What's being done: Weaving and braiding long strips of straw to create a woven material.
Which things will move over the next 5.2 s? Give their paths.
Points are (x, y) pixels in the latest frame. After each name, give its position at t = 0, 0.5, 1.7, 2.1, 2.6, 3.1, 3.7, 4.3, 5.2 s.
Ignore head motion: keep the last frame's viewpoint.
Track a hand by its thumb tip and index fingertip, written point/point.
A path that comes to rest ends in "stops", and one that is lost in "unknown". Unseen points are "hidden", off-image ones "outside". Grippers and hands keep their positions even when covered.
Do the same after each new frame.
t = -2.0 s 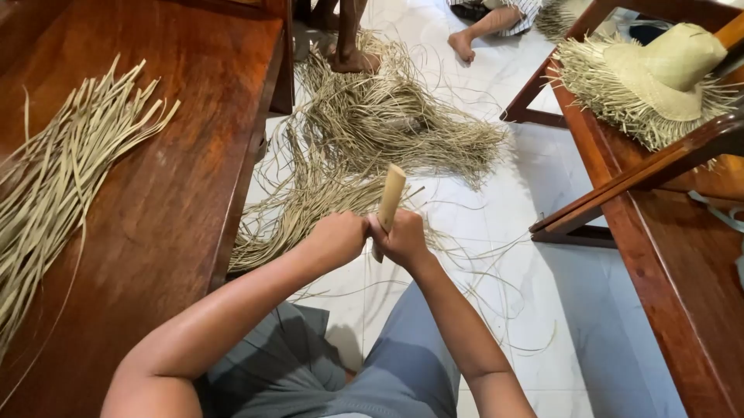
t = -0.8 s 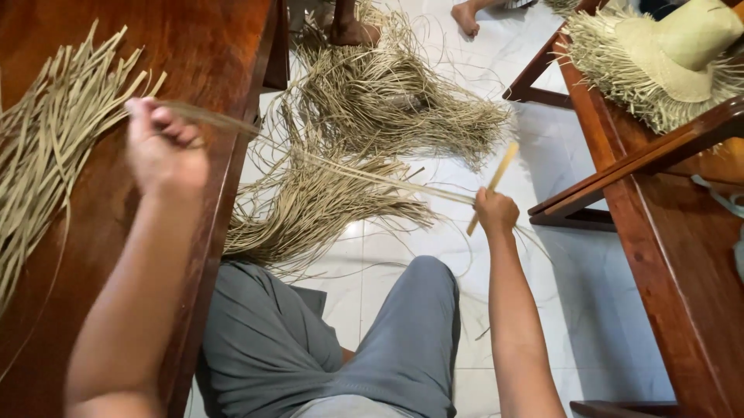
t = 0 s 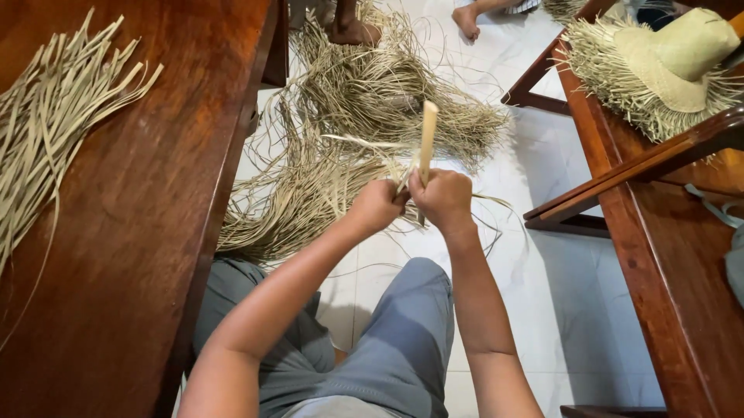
flat bamboo stick: (425, 163) (463, 178) (481, 174) (525, 193) (522, 185) (414, 215) (403, 211) (464, 177) (432, 195)
small bunch of straw strips: (398, 176) (397, 190) (405, 203) (388, 195) (360, 196) (392, 227) (387, 227) (399, 202) (379, 212)
left hand: (407, 197)/(398, 211) (361, 185)/(371, 199) (393, 208)/(401, 225) (312, 189)/(327, 199) (374, 217)/(373, 230) (390, 244)/(380, 242) (379, 233)/(381, 241) (354, 202)/(369, 227) (411, 232)/(418, 221)
right hand: (409, 172)/(427, 194) (446, 182)/(453, 198) (461, 160)/(470, 151) (512, 188)/(512, 202) (492, 182)/(476, 196) (395, 221)/(408, 232) (387, 217)/(408, 237) (441, 181)/(453, 202) (420, 199)/(434, 229)

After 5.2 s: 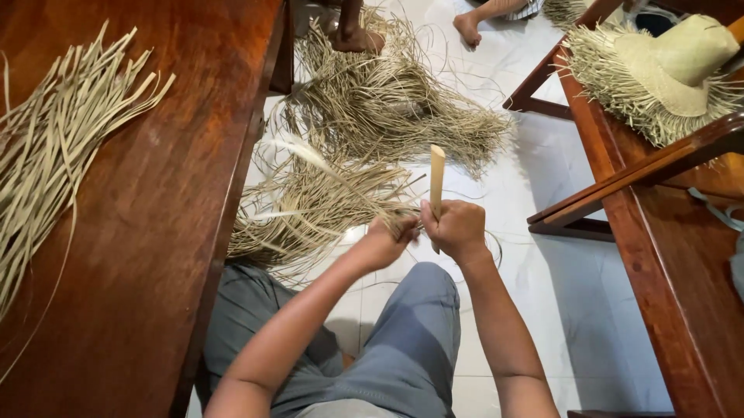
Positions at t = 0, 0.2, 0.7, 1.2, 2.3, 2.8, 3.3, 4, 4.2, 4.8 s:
flat bamboo stick: (436, 197) (434, 197) (489, 225) (443, 215) (295, 150) (312, 112) (362, 252) (363, 259) (377, 253) (386, 234)
small bunch of straw strips: (384, 215) (384, 221) (330, 204) (365, 199) hidden (44, 189) stops
left hand: (416, 234)/(422, 223) (420, 234)/(420, 239) (295, 178)/(304, 166) (399, 197)/(403, 179) unknown
right hand: (424, 201)/(439, 230) (417, 204)/(435, 226) (484, 227)/(488, 243) (426, 233)/(418, 212) (296, 141)/(285, 138) (306, 133)/(313, 127) (348, 249)/(343, 247) (351, 256)/(348, 250) (368, 248)/(362, 242) (375, 234)/(372, 229)

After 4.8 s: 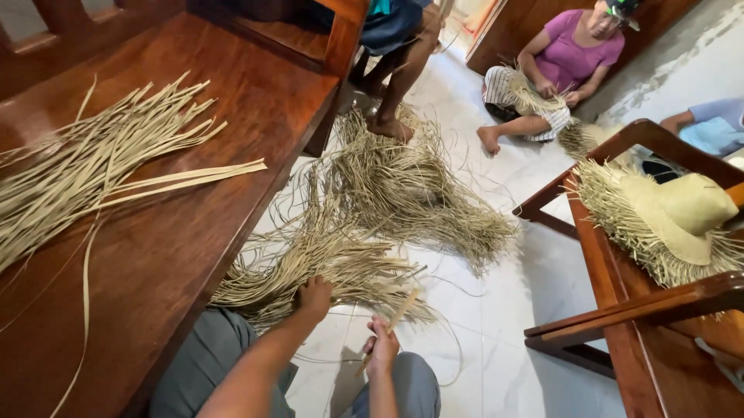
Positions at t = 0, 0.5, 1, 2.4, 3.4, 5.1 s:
flat bamboo stick: (389, 325) (419, 302) (384, 297) (371, 308) (440, 335) (463, 356)
small bunch of straw strips: hidden (351, 294) (361, 296) (368, 302) (369, 332) (411, 344)
left hand: (324, 302)/(326, 291) (313, 295)/(322, 289) (360, 305)/(362, 266) (372, 296)/(372, 316) (289, 327)/(298, 300) (380, 329)/(389, 336)
right hand: (379, 322)/(377, 316) (409, 302)/(408, 301) (381, 297)/(381, 286) (358, 310)/(364, 304) (432, 309)/(421, 311) (481, 344)/(477, 333)

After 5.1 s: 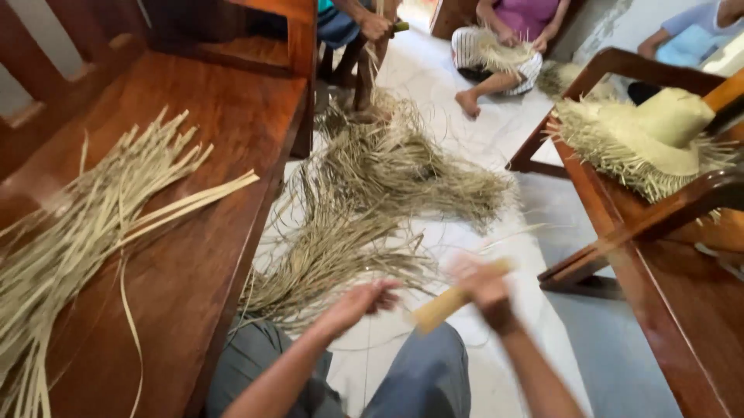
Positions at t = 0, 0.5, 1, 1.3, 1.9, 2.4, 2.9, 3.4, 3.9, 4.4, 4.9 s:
flat bamboo stick: (462, 295) (449, 295) (456, 279) (444, 296) (441, 303) (452, 305) (452, 306) (666, 335) (417, 291) stops
small bunch of straw strips: (413, 296) (420, 293) (377, 267) (417, 289) (422, 298) (426, 298) (431, 293) (540, 317) (404, 301) stops
left hand: (382, 289)/(393, 294) (400, 319)/(404, 320) (377, 288)/(388, 288) (401, 299)/(402, 294) (414, 305)/(412, 309) (425, 307)/(425, 312) (425, 306)/(425, 320) (366, 313)/(373, 318) (405, 305)/(402, 307) (397, 308)/(391, 312) (399, 313)/(397, 316)
right hand: (475, 281)/(469, 272) (436, 291)/(434, 277) (454, 285)/(454, 267) (427, 286)/(424, 293) (424, 290)/(426, 291) (431, 293)/(434, 296) (432, 293)/(436, 294) (639, 312)/(637, 307) (410, 293)/(414, 295) (393, 284)/(410, 295) (398, 285)/(414, 300)

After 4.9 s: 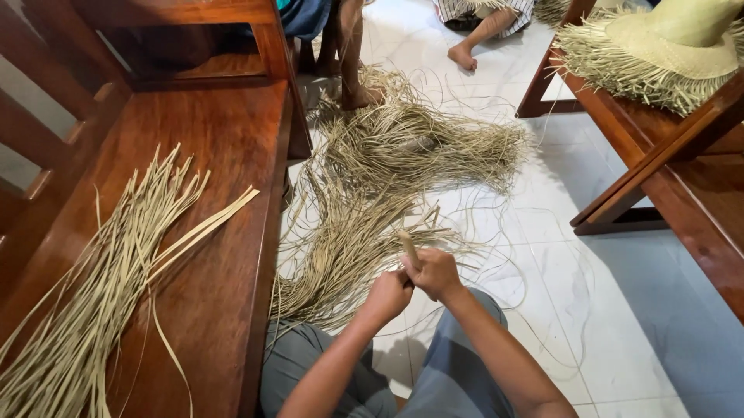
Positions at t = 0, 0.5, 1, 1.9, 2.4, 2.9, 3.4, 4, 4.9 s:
flat bamboo stick: (415, 258) (443, 232) (552, 269) (401, 186) (424, 206) (538, 265) (449, 267) (462, 229) (400, 259)
small bunch of straw strips: (407, 276) (420, 279) (351, 255) (386, 204) (395, 232) (277, 269) (411, 266) (384, 252) (387, 268)
left hand: (408, 285)/(408, 288) (409, 275)/(415, 287) (214, 251)/(224, 264) (393, 209)/(392, 216) (398, 244)/(402, 256) (201, 288)/(216, 236) (397, 258)/(398, 267) (385, 268)/(394, 277) (387, 274)/(383, 278)
right hand: (400, 258)/(419, 269) (429, 227)/(441, 245) (538, 256)/(550, 273) (381, 187)/(408, 196) (412, 204)/(426, 224) (530, 248)/(534, 268) (424, 255)/(432, 238) (447, 222)/(450, 234) (377, 257)/(397, 261)

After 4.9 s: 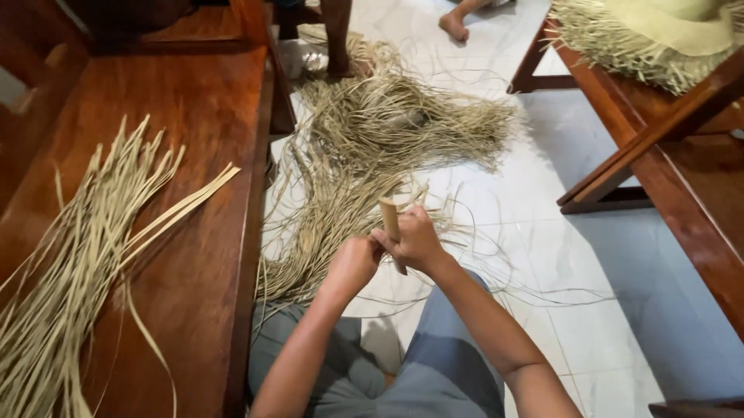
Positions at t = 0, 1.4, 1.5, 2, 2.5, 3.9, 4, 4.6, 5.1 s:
flat bamboo stick: (393, 235) (452, 201) (405, 199) (391, 197) (495, 198) (466, 202) (481, 214) (432, 232) (439, 190)
small bunch of straw strips: (380, 244) (379, 219) (380, 218) (380, 215) (386, 195) (382, 217) (368, 225) (397, 232) (387, 219)
left hand: (379, 251)/(375, 254) (349, 226)/(352, 227) (373, 223)/(372, 222) (376, 223)/(377, 228) (286, 198)/(292, 203) (312, 222)/(326, 240) (274, 226)/(287, 250) (394, 230)/(396, 240) (359, 230)/(360, 238)
right hand: (371, 233)/(390, 237) (449, 200)/(443, 185) (392, 206)/(394, 193) (374, 197)/(393, 212) (488, 197)/(492, 210) (454, 205)/(466, 214) (475, 211)/(483, 224) (398, 221)/(392, 231) (424, 184)/(426, 200)

